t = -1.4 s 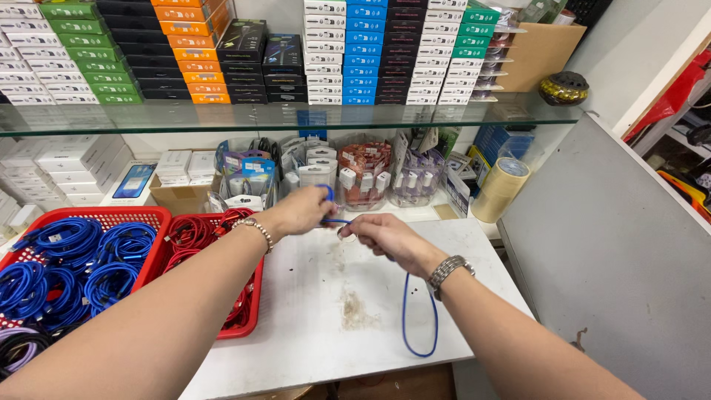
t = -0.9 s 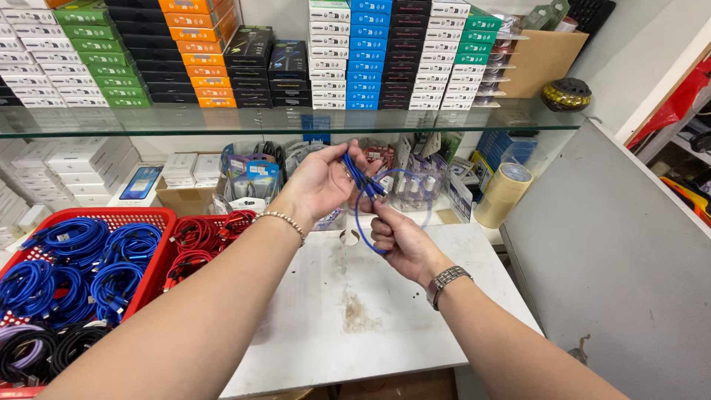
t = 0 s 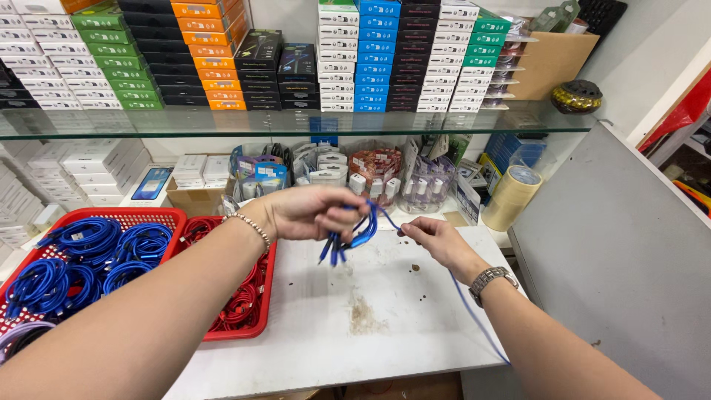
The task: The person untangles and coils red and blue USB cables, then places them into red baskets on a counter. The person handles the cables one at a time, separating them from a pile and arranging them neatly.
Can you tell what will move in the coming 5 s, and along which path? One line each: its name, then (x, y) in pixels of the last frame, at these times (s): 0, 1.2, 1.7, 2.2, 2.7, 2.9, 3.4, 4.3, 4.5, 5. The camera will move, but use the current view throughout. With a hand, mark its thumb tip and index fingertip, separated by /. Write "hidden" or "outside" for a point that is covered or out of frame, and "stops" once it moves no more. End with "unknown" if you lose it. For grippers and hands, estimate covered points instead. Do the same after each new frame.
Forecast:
blue braided USB cable: (355, 227) (388, 185) (348, 188) (388, 196) (351, 174) (371, 186) (392, 211) (363, 211) (343, 219) (201, 221)
left hand: (361, 199)/(358, 212) (379, 142)/(388, 150) (358, 193)/(350, 199) (381, 166)/(390, 177) (365, 169)/(365, 178) (378, 184)/(372, 194) (401, 180)/(400, 212) (352, 210)/(344, 200) (328, 217)/(317, 211) (185, 223)/(186, 217)
right hand: (405, 228)/(402, 237) (396, 196)/(387, 203) (354, 228)/(346, 239) (403, 206)/(395, 204) (379, 208)/(371, 204) (383, 208)/(374, 211) (389, 207)/(381, 199) (372, 209)/(372, 209) (355, 213)/(354, 216) (232, 212)/(233, 210)

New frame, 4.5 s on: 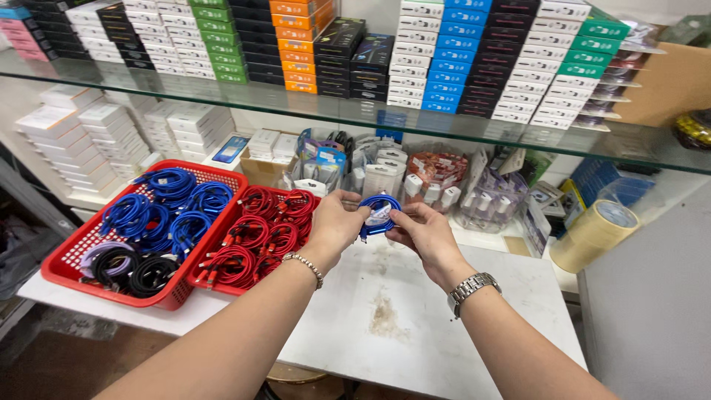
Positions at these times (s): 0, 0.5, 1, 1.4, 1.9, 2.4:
blue braided USB cable: (378, 214) (251, 188) (107, 187) (105, 195) (115, 192) (97, 191)
left hand: (367, 210)/(359, 202) (239, 187)/(242, 182) (95, 193)/(94, 194) (95, 201)/(93, 202) (106, 189)/(102, 186) (166, 162)/(169, 163)
right hand: (394, 212)/(393, 215) (281, 186)/(284, 185) (144, 181)/(150, 177) (135, 190)/(142, 184) (151, 189)/(162, 189) (184, 167)/(192, 171)

